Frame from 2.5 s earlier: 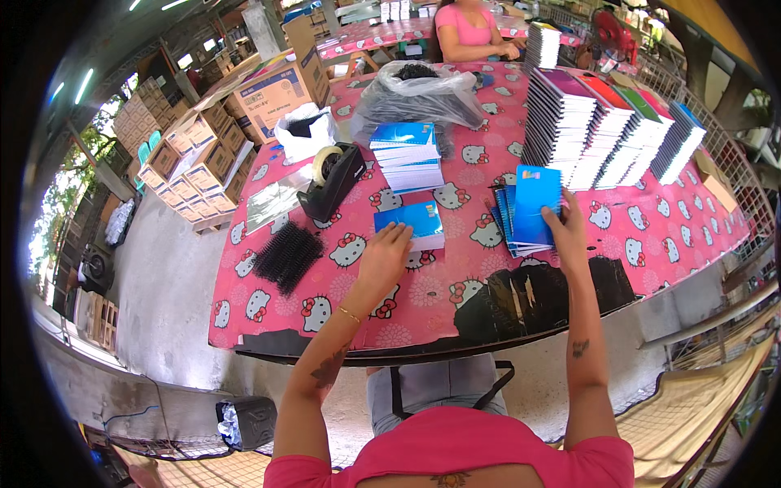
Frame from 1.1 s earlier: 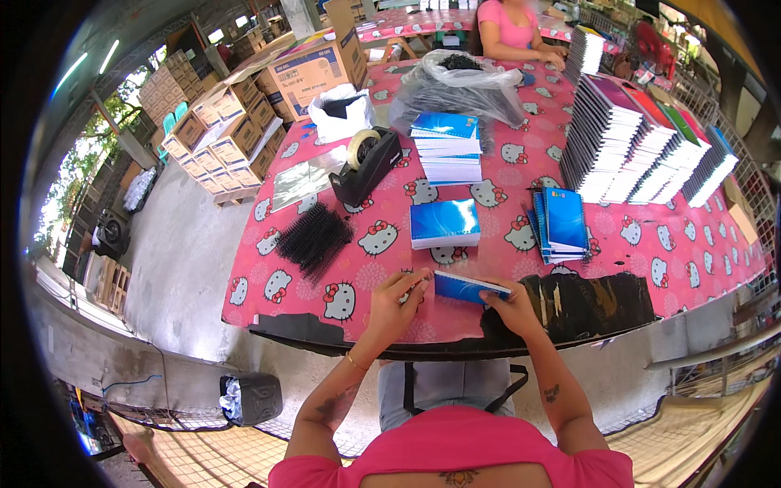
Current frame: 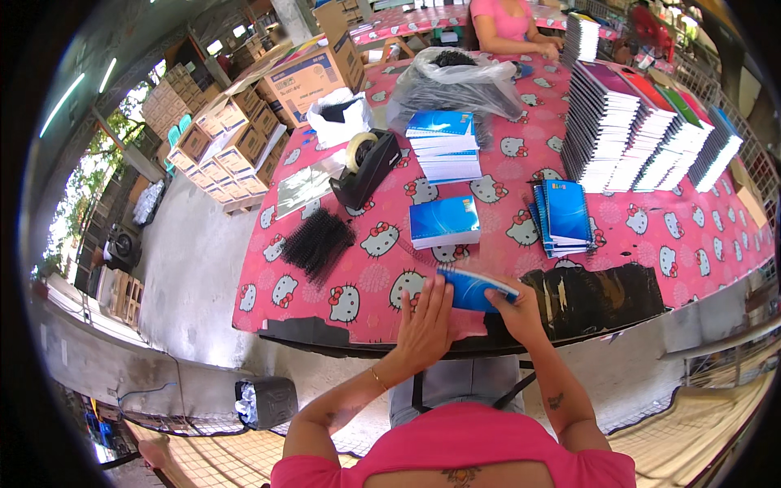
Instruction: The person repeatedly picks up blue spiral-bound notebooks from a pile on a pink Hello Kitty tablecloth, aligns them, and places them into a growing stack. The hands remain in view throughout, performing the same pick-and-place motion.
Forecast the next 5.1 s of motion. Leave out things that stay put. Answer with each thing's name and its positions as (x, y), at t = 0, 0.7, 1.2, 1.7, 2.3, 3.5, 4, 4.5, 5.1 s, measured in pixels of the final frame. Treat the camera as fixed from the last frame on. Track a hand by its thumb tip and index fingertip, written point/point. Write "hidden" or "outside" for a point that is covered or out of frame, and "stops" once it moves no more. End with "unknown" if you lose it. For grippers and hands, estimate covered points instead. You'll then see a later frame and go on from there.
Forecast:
blue notebook: (476, 290) (476, 295) (478, 296) (482, 288) (479, 296) (483, 297) (572, 199) stops
blue notebook: (443, 217) (443, 217) (443, 217) (443, 217) (443, 217) (443, 217) (447, 211) (445, 215) (463, 295)
black spiral coil: (426, 267) (444, 275) (468, 282) (481, 285) (484, 292) (486, 289) hidden hidden hidden
left hand: (464, 323)/(444, 280) (465, 295)/(452, 248) (477, 288)/(463, 242) (489, 308)/(483, 261) (483, 304)/(487, 274) (479, 296)/(482, 287) (436, 240)/(447, 225) (437, 233)/(443, 216) (344, 244)/(337, 236)
right hand: (487, 295)/(482, 282) (480, 299)/(474, 282) (476, 301)/(467, 276) (479, 300)/(470, 278) (477, 305)/(471, 292) (492, 289)/(496, 276) (547, 236)/(563, 196) (491, 275)/(509, 233) (474, 299)/(479, 284)

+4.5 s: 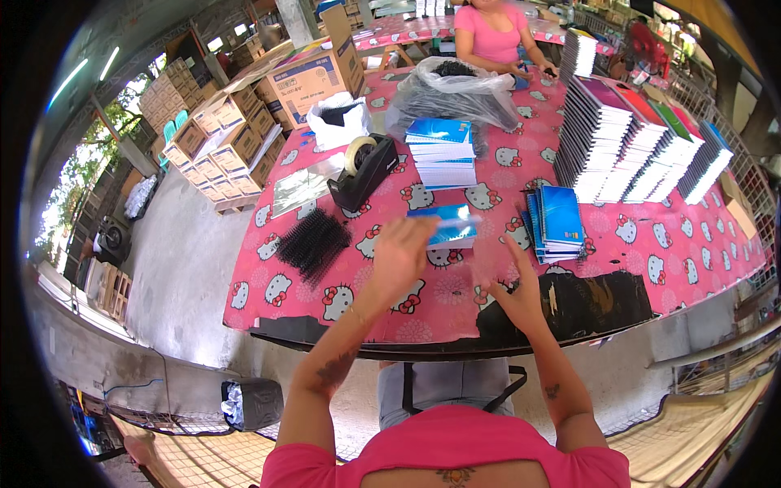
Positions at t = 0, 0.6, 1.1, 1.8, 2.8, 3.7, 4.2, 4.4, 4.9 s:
blue notebook: (442, 224) (456, 303) (462, 304) (461, 302) (465, 299) (475, 301) stops
black spiral coil: hidden hidden (379, 273) (405, 292) (416, 276) (398, 269) (435, 286) (445, 291) (467, 295)
left hand: (433, 242)/(440, 225) (339, 250)/(333, 241) (406, 286)/(400, 266) (413, 296)/(411, 283) (442, 301)/(433, 256) (461, 311)/(449, 268) (466, 289)/(446, 243) (475, 320)/(464, 275) (475, 306)/(474, 277)
right hand: (485, 284)/(503, 243) (467, 307)/(472, 293) (472, 310)/(466, 297) (472, 309)/(465, 294) (471, 303)/(469, 292) (481, 308)/(480, 293) (471, 310)/(469, 296) stops

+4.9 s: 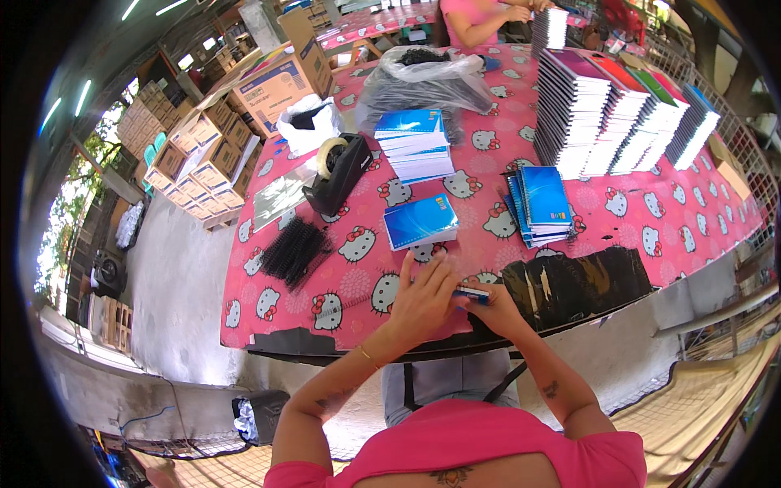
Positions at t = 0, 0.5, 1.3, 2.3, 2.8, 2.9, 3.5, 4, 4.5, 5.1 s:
blue notebook: (461, 295) (443, 298) (451, 293) (459, 303) (459, 303) (461, 304) (465, 286) (545, 188) stops
blue notebook: (420, 220) (420, 220) (420, 220) (420, 220) (420, 220) (420, 220) (420, 220) (424, 215) (460, 289) (460, 289)
black spiral coil: (454, 289) (443, 291) (451, 287) (467, 297) (467, 298) (468, 296) (466, 278) hidden hidden hidden
black spiral coil: (345, 305) (345, 305) (345, 305) (345, 305) (345, 305) (345, 305) (345, 305) (345, 305) (345, 305) (394, 295)
left hand: (463, 300)/(459, 270) (482, 332)/(467, 287) (470, 303)/(473, 289) (469, 302)/(470, 288) (471, 302)/(469, 286) (468, 305)/(466, 290) (455, 291)/(456, 276) (413, 244)/(421, 228) (431, 296)/(414, 268) (406, 297)/(406, 286)
right hand: (460, 304)/(455, 290) (461, 302)/(456, 285) (461, 310)/(458, 295) (477, 307)/(473, 292) (476, 309)/(472, 294) (482, 304)/(477, 289) (479, 284)/(487, 266) (560, 190)/(574, 165) (468, 291)/(477, 269) (467, 292)/(472, 279)

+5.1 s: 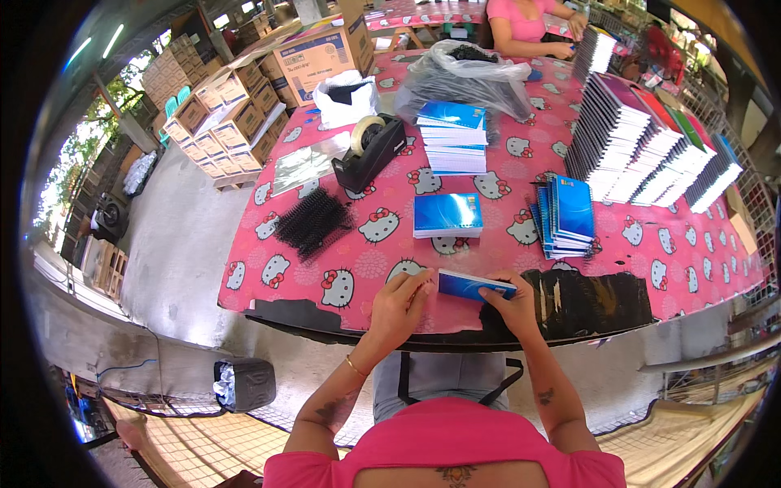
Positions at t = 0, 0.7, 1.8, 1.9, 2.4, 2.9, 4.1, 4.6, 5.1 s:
blue notebook: (476, 287) (474, 292) (481, 293) (473, 296) (480, 296) (479, 299) (467, 288) (482, 303) (482, 303)
black spiral coil: (412, 282) (422, 279) (434, 270) (437, 274) (461, 284) (477, 293) (467, 279) (486, 296) (488, 298)
left hand: (424, 286)/(425, 275) (436, 283)/(434, 271) (462, 306)/(447, 264) (466, 291)/(449, 245) (480, 305)/(466, 255) (470, 296)/(468, 287) (494, 323)/(492, 282) (489, 305)/(494, 289) (487, 301)/(493, 286)
right hand: (482, 291)/(489, 279) (480, 297)/(478, 286) (480, 290)/(479, 280) (477, 294)/(475, 283) (474, 302)/(474, 288) (473, 307)/(471, 292) (481, 302)/(478, 284) (490, 307)/(494, 292) (488, 308)/(488, 291)

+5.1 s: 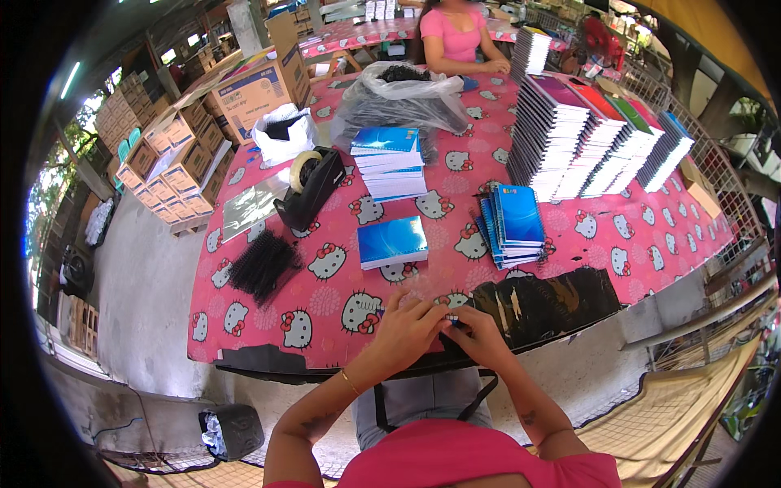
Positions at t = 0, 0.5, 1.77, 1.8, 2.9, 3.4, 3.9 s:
blue notebook: (439, 325) (431, 320) (517, 214) stops
blue notebook: (392, 239) (392, 239) (418, 272) (429, 283) (432, 309) stops
black spiral coil: hidden hidden hidden hidden (351, 301) (373, 307) (382, 303)
left hand: (445, 322)/(448, 307) (445, 325)/(448, 309) (398, 294)/(406, 269) (404, 300)/(413, 275) (358, 306)/(353, 286) (383, 312)/(383, 295) (394, 314)/(390, 295)
right hand: (447, 328)/(444, 311) (461, 318)/(457, 312) (470, 284)/(481, 235) (459, 300)/(468, 248) (442, 315)/(437, 300) stops

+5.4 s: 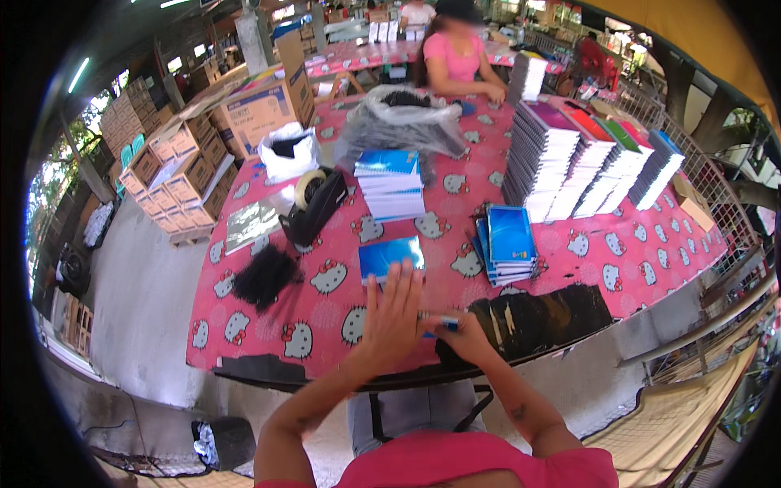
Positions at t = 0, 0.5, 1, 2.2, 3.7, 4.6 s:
blue notebook: (433, 323) (415, 329) (426, 333) (472, 275) (509, 232) (509, 232)
blue notebook: (390, 256) (390, 256) (390, 256) (390, 256) (426, 319) (427, 319)
black spiral coil: (425, 316) (417, 324) (435, 328) (450, 264) hidden hidden
black spiral coil: hidden hidden hidden hidden (321, 298) (372, 309)
left hand: (439, 331)/(419, 283) (449, 365)/(433, 321) (439, 334)/(436, 319) (451, 299)/(449, 279) (334, 299)/(335, 291) (382, 310)/(381, 304)
right hand: (434, 331)/(426, 315) (431, 338)/(423, 323) (430, 341)/(425, 326) (467, 300)/(478, 270) (434, 325)/(426, 310) (433, 326)/(426, 313)

